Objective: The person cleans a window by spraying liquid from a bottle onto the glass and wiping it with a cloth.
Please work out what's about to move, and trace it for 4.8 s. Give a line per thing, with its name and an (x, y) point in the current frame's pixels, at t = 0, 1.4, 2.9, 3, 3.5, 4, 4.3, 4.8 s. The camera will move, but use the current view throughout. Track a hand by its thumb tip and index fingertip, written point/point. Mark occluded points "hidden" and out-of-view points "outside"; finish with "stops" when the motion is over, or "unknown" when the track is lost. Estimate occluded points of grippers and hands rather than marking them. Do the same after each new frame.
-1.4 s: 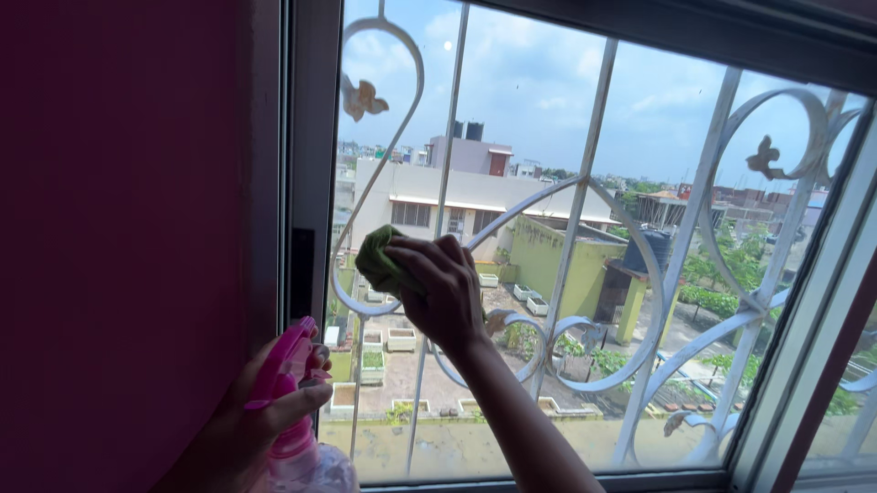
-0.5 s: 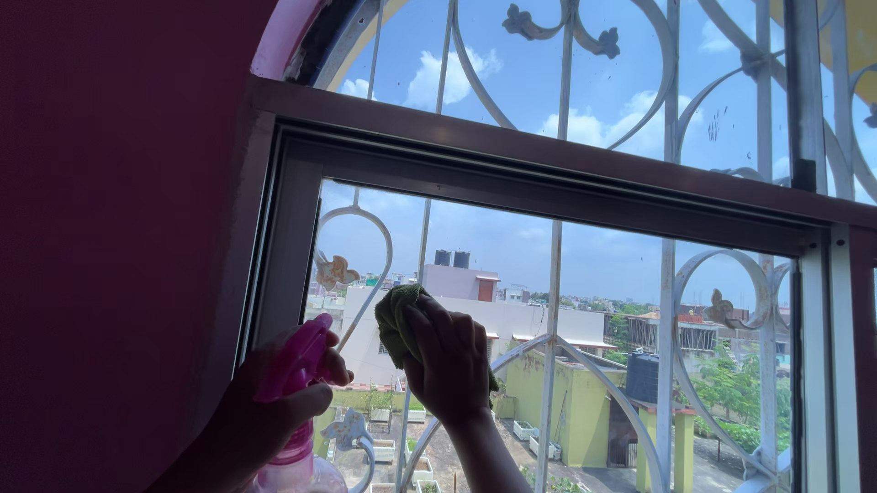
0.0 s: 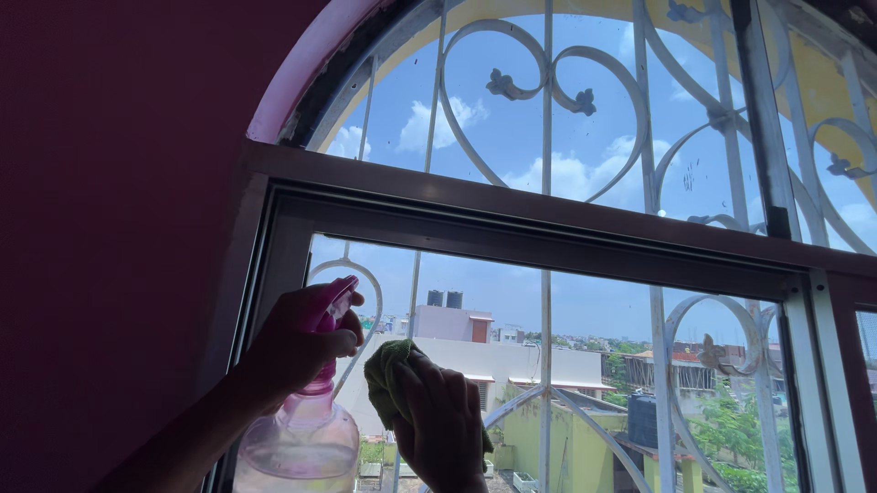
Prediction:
pink spray bottle: (306, 403) (301, 401) (321, 403) (318, 403) (325, 403) (315, 419) stops
green cloth: (395, 381) (399, 381) (403, 340) (403, 332) (398, 257) (398, 321) (406, 329) (418, 264)
left hand: (350, 349)/(363, 310) (329, 348)/(338, 303) (334, 365)/(340, 345) (334, 366)/(339, 346) (336, 373)/(347, 353) (329, 374)/(341, 354) (326, 380)/(336, 360) (330, 385)/(338, 358)
right hand: (397, 408)/(403, 363) (390, 406)/(404, 367) (384, 363)/(386, 340) (384, 341)/(386, 323) (386, 276)/(383, 254) (390, 346)/(378, 325) (398, 330)/(389, 327) (414, 275)/(409, 253)

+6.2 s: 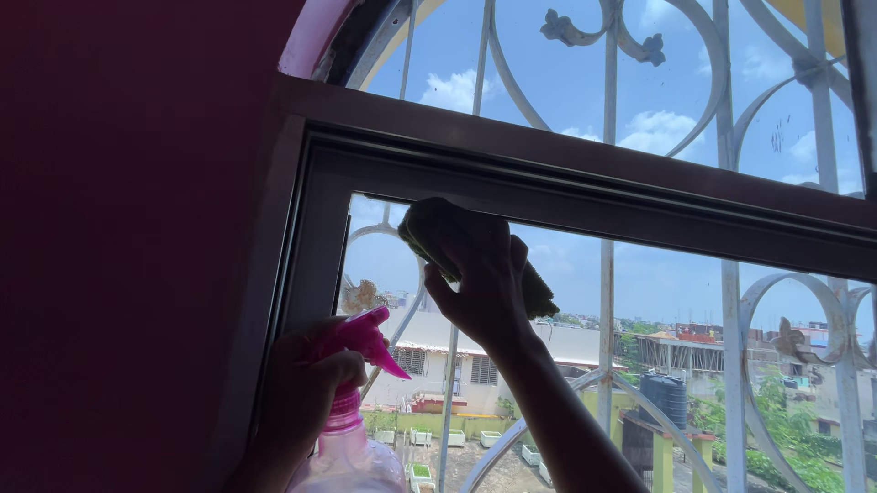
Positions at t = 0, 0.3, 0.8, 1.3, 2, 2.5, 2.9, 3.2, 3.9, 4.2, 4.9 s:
pink spray bottle: (344, 412) (339, 416) (333, 422) (336, 416) (325, 430) (318, 418) (324, 428) (320, 440) (314, 450) stops
green cloth: (443, 242) (434, 278) (425, 340) (418, 235) (427, 323) (425, 307) (440, 291) (434, 323) (439, 320) (430, 346) (424, 419)
left hand: (356, 372)/(364, 337) (353, 372)/(359, 329) (346, 368)/(350, 337) (352, 374)/(352, 337) (362, 373)/(378, 331) (350, 366)/(373, 294) (346, 391)/(376, 313) (342, 395)/(376, 314) (352, 393)/(377, 318) (349, 396)/(377, 323) (348, 413)/(371, 343)
right hand: (432, 272)/(433, 224) (427, 308)/(419, 265) (416, 357)/(401, 343) (418, 256)/(398, 222) (421, 345)/(393, 320) (430, 316)/(408, 298) (440, 310)/(427, 274) (436, 342)/(418, 315) (435, 335)/(424, 307) (424, 365)/(412, 335) (416, 441)/(405, 419)

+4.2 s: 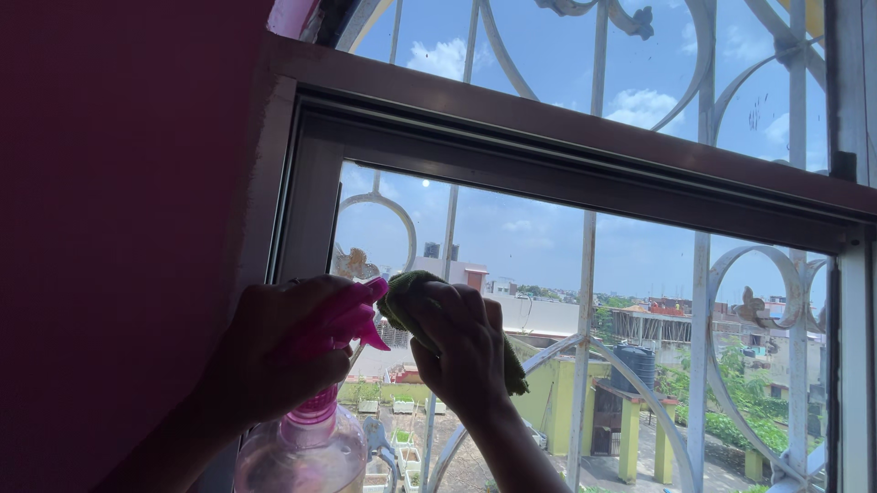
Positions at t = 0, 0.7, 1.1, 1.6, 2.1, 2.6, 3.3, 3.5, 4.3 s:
pink spray bottle: (310, 404) (313, 409) (309, 416) (305, 426) (304, 431) (302, 435) (283, 460) (280, 460) (282, 470)
green cloth: (422, 310) (414, 380) (431, 286) (412, 360) (417, 352) (411, 317) (394, 406) (397, 371) (393, 411)
left hand: (345, 352)/(372, 282) (342, 370)/(366, 303) (336, 383)/(363, 310) (333, 389)/(357, 322) (332, 390)/(351, 324) (327, 404)/(354, 329) (320, 410)/(343, 331) (315, 413)/(338, 328) (317, 422)/(348, 338)
right hand: (416, 328)/(405, 298) (406, 400)/(396, 379) (432, 309)/(418, 274) (399, 381)/(393, 351) (415, 366)/(402, 350) (407, 336)/(399, 312) (386, 421)/(369, 406) (393, 384)/(375, 367) (374, 433)/(373, 405)

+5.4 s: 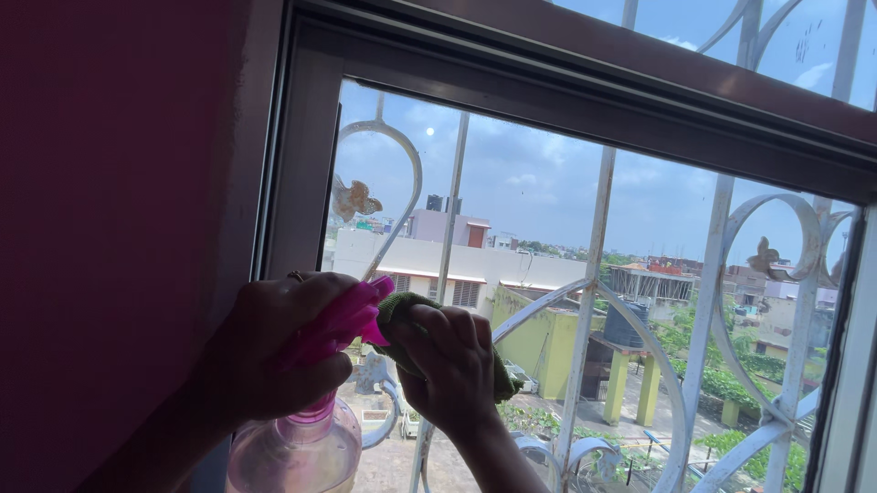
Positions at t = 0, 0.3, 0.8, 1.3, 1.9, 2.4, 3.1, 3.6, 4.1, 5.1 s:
pink spray bottle: (306, 407) (296, 415) (297, 419) (294, 428) (288, 458) (292, 461) (275, 473) (284, 456) (284, 449) (271, 476)
green cloth: (415, 330) (393, 369) (401, 356) (406, 334) (402, 385) (411, 303) (393, 370) (399, 348) (389, 343) (390, 381)
left hand: (342, 364)/(363, 291) (330, 376)/(349, 293) (327, 371)/(351, 299) (325, 384)/(344, 308) (319, 415)/(337, 342) (319, 432)/(345, 357) (308, 438)/(331, 355) (309, 434)/(333, 355) (320, 448)/(341, 370) (307, 449)/(328, 367)
right hand: (393, 350)/(391, 324) (378, 388)/(382, 365) (393, 378)/(388, 354) (396, 351)/(394, 330) (389, 408)/(391, 384) (409, 324)/(398, 298) (380, 391)/(378, 365) (399, 367)/(389, 340) (373, 362)/(373, 341) (387, 399)/(380, 381)

